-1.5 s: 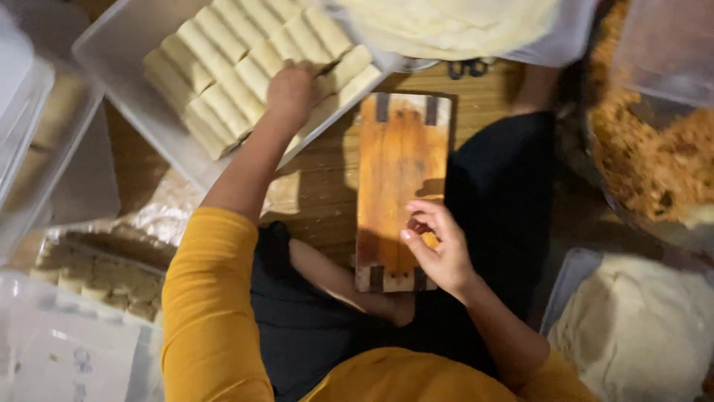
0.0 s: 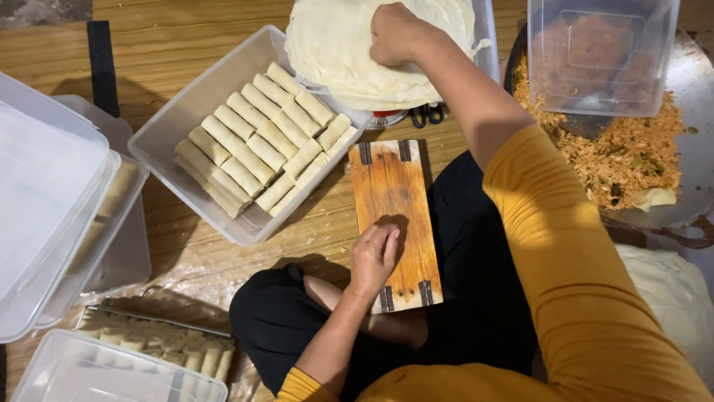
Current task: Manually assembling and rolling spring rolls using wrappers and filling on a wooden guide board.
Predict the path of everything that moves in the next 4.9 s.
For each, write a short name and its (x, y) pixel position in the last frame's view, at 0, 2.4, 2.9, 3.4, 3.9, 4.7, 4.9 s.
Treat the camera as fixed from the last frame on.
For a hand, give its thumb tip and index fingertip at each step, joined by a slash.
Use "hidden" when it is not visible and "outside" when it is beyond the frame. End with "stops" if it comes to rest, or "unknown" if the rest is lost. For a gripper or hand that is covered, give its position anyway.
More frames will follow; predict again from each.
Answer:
round spring roll wrapper: (374, 47) hidden hidden (275, 102) (378, 204) (429, 244) (432, 229)
left hand: (395, 232)/(393, 229) (374, 212)/(375, 206) (377, 214)/(378, 209) (319, 155)/(265, 168) (377, 258)/(373, 258) (427, 300)/(425, 303) (427, 284)/(424, 276)

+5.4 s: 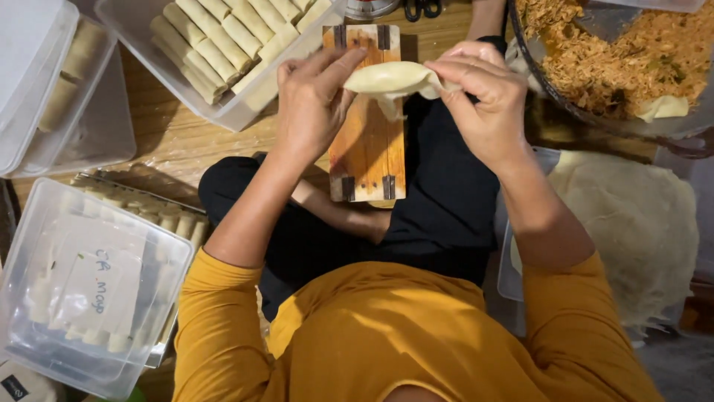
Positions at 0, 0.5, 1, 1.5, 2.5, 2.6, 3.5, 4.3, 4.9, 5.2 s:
round spring roll wrapper: (390, 82) (400, 51) (396, 60) (363, 118) (370, 122) (370, 122) (372, 128) (378, 135) (369, 126) (367, 125)
left hand: (359, 81)/(363, 49) (356, 46)/(375, 21) (363, 68)/(362, 52) (350, 158)/(346, 127) (363, 80)/(361, 73) (360, 79)/(363, 68) (368, 74)/(374, 65) (384, 108)/(383, 102) (343, 85)/(342, 79) (349, 81)/(346, 74)
right hand: (434, 85)/(426, 67) (441, 40)/(438, 29) (432, 75)/(430, 55) (399, 141)/(393, 132) (395, 73)/(396, 70) (396, 78)/(395, 73) (410, 108)/(414, 92) (411, 117)/(416, 99) (395, 87)/(392, 81) (387, 87)/(389, 91)

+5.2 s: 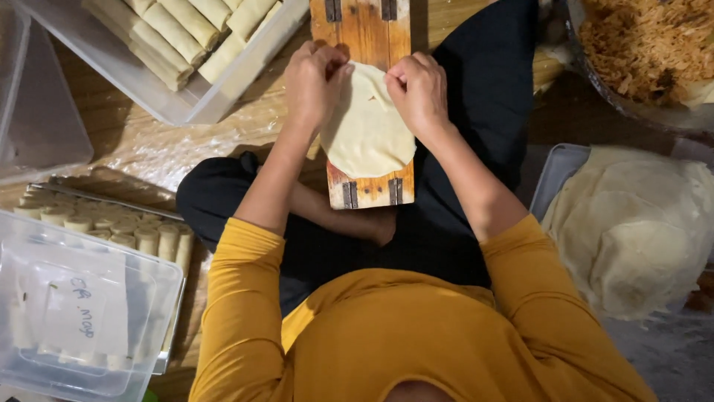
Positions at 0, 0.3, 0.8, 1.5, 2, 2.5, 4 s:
left hand: (345, 71)/(340, 63) (338, 64)/(334, 63) (346, 63)/(346, 46) (376, 156)/(375, 153) (363, 172)/(362, 166) (331, 135)/(326, 123) (302, 115)/(298, 117)
right hand: (393, 76)/(396, 83) (395, 73)/(400, 77) (413, 73)/(414, 63) (417, 166)/(420, 153) (409, 158)/(407, 156) (412, 175)/(408, 168) (500, 47)/(499, 27)

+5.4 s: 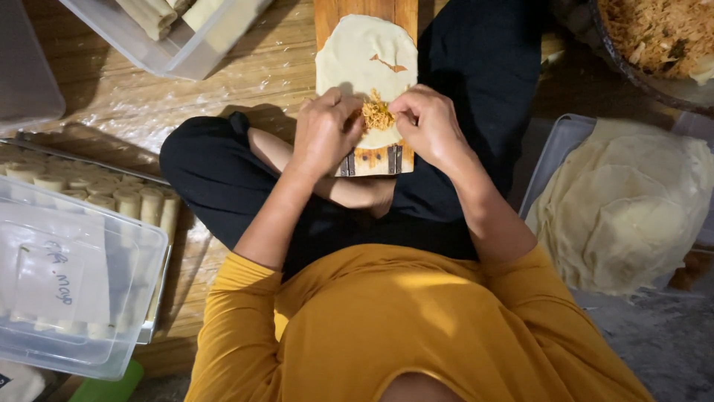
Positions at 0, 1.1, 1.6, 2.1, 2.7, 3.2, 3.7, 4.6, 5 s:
portion of shredded orange filling: (376, 113) (384, 114) (384, 114) (384, 114) (384, 114) (368, 115) (379, 115) (361, 120) (367, 119)
small pinch of orange filling: hidden hidden hidden hidden (487, 57) (385, 112) hidden hidden hidden
left hand: (360, 120)/(362, 107) (368, 122)/(367, 100) (359, 112)/(354, 112) (358, 113)/(353, 115) (342, 107)/(340, 105) (336, 106)/(334, 106) (381, 146)/(366, 78) (355, 153)/(350, 97) (356, 135)/(353, 113)
right hand: (398, 120)/(394, 114) outside/(596, 0) (624, 10)/(621, 11) (639, 27)/(625, 40) (487, 74)/(485, 49) (386, 113)/(376, 106) (411, 119)/(423, 78) (372, 123)/(371, 119) (365, 134)/(362, 105)

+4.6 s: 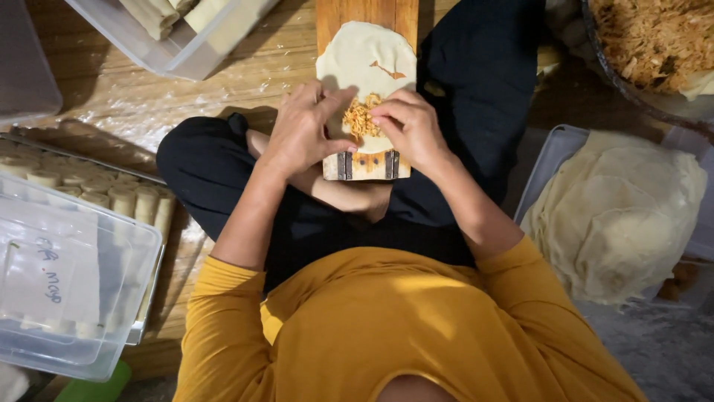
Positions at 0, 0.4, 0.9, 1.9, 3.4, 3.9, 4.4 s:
portion of shredded orange filling: (361, 117) (367, 117) (371, 115) (359, 115) (375, 116) (375, 116) (379, 100)
left hand: (354, 150)/(351, 95) (355, 133)/(354, 110) (353, 129)/(347, 113) (354, 127)/(354, 116) (374, 150)/(375, 148) (364, 142)/(363, 118) (362, 102)/(354, 104)
right hand: (372, 121)/(371, 117) (365, 132)/(363, 103) (391, 129)/(390, 112) (367, 119)/(363, 114) (397, 130)/(393, 120) (395, 129)/(395, 127) (396, 110)/(398, 105)

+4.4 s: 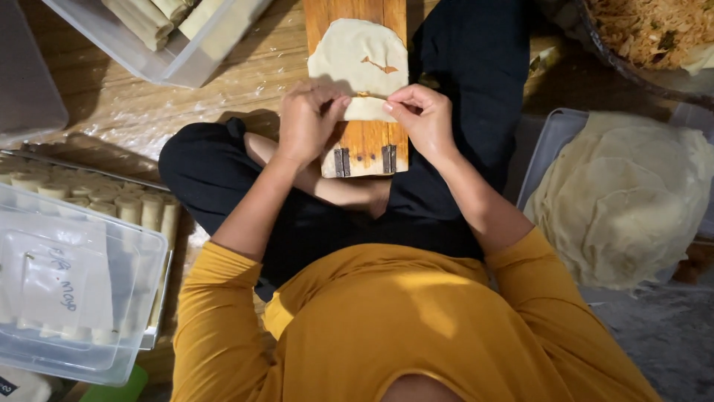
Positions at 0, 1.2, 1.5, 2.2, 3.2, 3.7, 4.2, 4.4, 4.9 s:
round spring roll wrapper: (358, 70) (358, 72) (354, 72) (345, 76) (345, 73) (363, 79) (368, 84) (366, 84) (347, 78)
portion of shredded orange filling: (366, 96) hidden hidden hidden hidden hidden hidden hidden (349, 104)
left hand: (350, 100)/(342, 102) (389, 136)/(389, 107) (381, 140)/(383, 103) (365, 138)/(372, 103) (365, 59)/(364, 62) (363, 63)/(362, 53) (361, 57)/(361, 61) (366, 62)/(364, 60) (298, 83)/(286, 61)
right hand: (385, 106)/(386, 100) (390, 155)/(394, 130) (382, 161)/(402, 128) (378, 162)/(400, 118) (370, 160)/(396, 111) (401, 158)/(409, 118) (407, 69)/(409, 64) (399, 57)/(400, 56) (389, 43)/(391, 41)

